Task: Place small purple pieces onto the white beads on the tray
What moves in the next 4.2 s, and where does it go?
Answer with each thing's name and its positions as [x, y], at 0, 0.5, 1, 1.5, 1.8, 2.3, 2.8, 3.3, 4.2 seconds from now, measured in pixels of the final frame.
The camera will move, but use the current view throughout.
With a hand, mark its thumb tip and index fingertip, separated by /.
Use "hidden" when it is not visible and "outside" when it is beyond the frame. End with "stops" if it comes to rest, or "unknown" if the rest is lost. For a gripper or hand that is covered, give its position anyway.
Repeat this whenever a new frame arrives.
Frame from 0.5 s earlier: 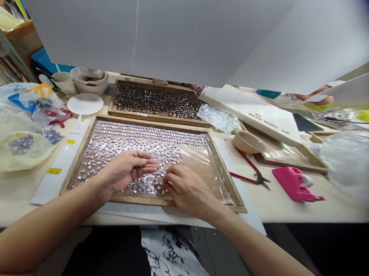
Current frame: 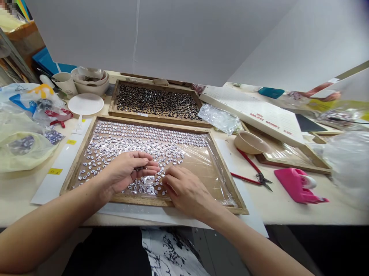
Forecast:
left hand: [150, 162]/[152, 159] [147, 158]/[156, 161] [151, 161]/[157, 158] [152, 161]/[154, 162] [153, 161]/[151, 163] [152, 160]/[153, 163] [148, 168]/[151, 159] [148, 163]/[151, 159] [144, 152]/[147, 156]
right hand: [166, 181]/[164, 188] [171, 167]/[164, 168] [149, 161]/[142, 163] [155, 159]/[150, 161] [157, 161]/[149, 163] [154, 159]/[152, 161] [175, 181]/[169, 184] [171, 182]/[169, 188] [153, 163]/[145, 165]

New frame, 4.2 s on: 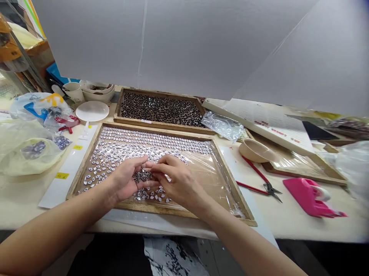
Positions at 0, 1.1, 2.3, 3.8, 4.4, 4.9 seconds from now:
handful of small dark metallic pieces: [142, 176] [169, 200] [161, 228] [160, 209] [164, 216] [165, 228]
left hand: [148, 158]/[151, 163] [180, 186]/[186, 186] [170, 222]/[170, 206] [157, 187]/[172, 191] [164, 195]/[173, 195] [169, 206]/[179, 208]
right hand: [158, 170]/[149, 172] [180, 188]/[176, 192] [194, 193]/[191, 197] [193, 189]/[181, 193] [173, 200]/[168, 206] [178, 212]/[172, 217]

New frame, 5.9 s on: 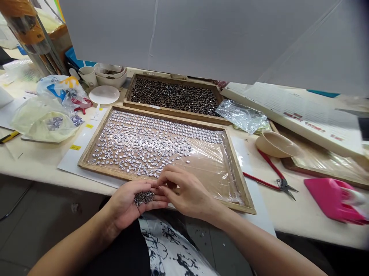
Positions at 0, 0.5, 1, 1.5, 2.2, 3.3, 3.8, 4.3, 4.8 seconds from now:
handful of small dark metallic pieces: [144, 198] [146, 205] [147, 207] [147, 206] [151, 206] [141, 199] [151, 192] [155, 193] [153, 204]
left hand: [154, 187]/[164, 185] [159, 195]/[165, 196] [161, 197]/[164, 200] [163, 196]/[166, 201] [172, 197]/[176, 202] [150, 183]/[161, 187] [155, 175]/[167, 181] [160, 177]/[171, 181] [168, 194]/[171, 197]
right hand: [164, 186]/[158, 188] [160, 172]/[158, 178] [154, 172]/[156, 179] [162, 183]/[158, 188] [166, 191]/[162, 196] [166, 173]/[158, 173] [167, 187]/[158, 187] [175, 188]/[171, 193] [175, 182]/[171, 185]

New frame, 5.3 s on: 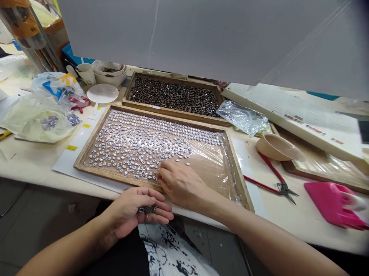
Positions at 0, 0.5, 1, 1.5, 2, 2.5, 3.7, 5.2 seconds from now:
handful of small dark metallic pieces: [148, 209] [144, 204] [151, 201] [154, 207] [156, 209] [154, 208] [155, 201] [151, 201]
left hand: [160, 201]/[163, 199] [153, 188]/[165, 195] [156, 184]/[167, 186] [171, 193]/[177, 196] [173, 203]/[168, 201] [171, 200]/[167, 201] [173, 211]/[171, 199] [152, 175]/[168, 186]
right hand: [161, 176]/[162, 182] [166, 178]/[163, 183] [166, 197]/[160, 201] [175, 193]/[167, 198] [171, 177]/[169, 184] [166, 177]/[167, 184] [171, 179]/[170, 184] [165, 192]/[156, 195]

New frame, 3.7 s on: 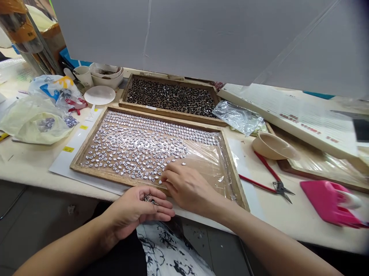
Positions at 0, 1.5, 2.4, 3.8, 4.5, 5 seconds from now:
handful of small dark metallic pieces: [149, 201] [145, 200] [149, 201] [149, 210] [145, 205] [180, 158]
left hand: [167, 210]/[165, 199] [147, 175]/[162, 186] [151, 178]/[161, 184] [162, 202]/[163, 202] [156, 194]/[163, 196] [188, 144]/[195, 150]
right hand: [166, 179]/[165, 184] [158, 192]/[150, 194] [162, 191]/[155, 194] [167, 178]/[164, 182] [174, 177]/[167, 175] [270, 149]/[262, 150]

